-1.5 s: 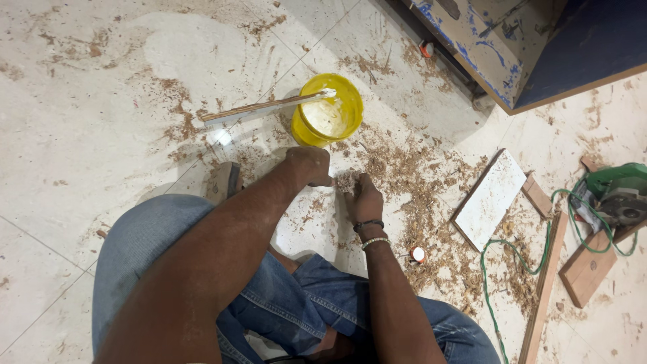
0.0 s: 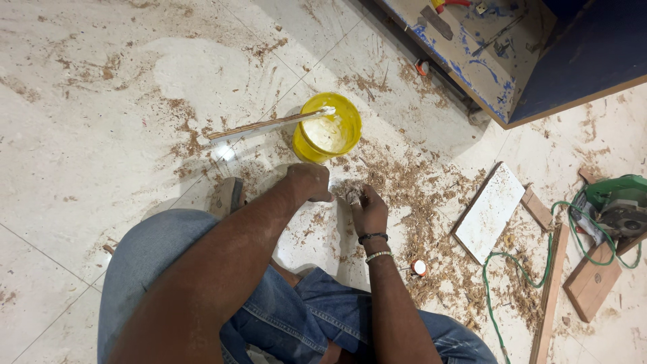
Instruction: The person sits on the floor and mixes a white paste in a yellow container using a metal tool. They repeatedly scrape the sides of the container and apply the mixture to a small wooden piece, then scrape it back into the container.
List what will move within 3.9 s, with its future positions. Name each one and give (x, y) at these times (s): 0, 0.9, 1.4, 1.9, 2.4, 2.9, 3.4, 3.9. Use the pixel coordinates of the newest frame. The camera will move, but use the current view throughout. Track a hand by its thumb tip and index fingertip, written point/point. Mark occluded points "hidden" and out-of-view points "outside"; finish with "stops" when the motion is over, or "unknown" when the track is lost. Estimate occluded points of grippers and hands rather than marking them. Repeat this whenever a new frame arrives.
small crumpled dirty rag: (352, 194) (365, 195) (359, 195) (365, 195) (359, 199) (346, 194) (364, 195) (335, 196)
left hand: (334, 200)/(320, 182) (334, 201)/(319, 182) (334, 201)/(318, 182) (334, 201)/(318, 183) (334, 201)/(318, 183) (331, 201)/(318, 182) (333, 202)/(316, 185) (313, 185)/(313, 180)
right hand: (356, 204)/(364, 187) (367, 194)/(366, 192) (359, 203)/(364, 186) (370, 198)/(370, 190) (361, 206)/(369, 203) (343, 211)/(341, 197) (364, 197)/(365, 193) (335, 206)/(331, 195)

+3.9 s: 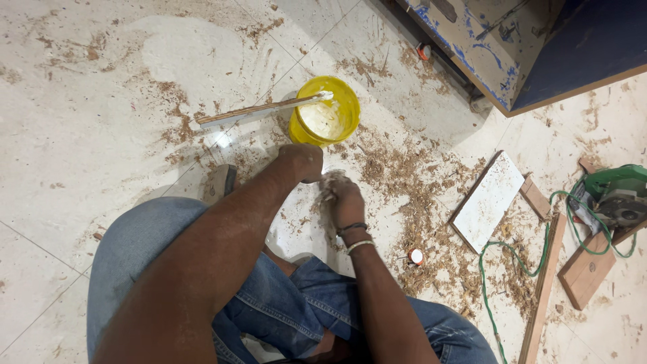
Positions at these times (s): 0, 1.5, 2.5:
small crumpled dirty rag: (333, 184) (362, 186) (346, 189)
left hand: (310, 173)/(310, 167) (321, 177)/(317, 169) (328, 179)/(319, 167)
right hand: (332, 194)/(328, 183) (355, 193)/(365, 179) (345, 200)/(345, 184)

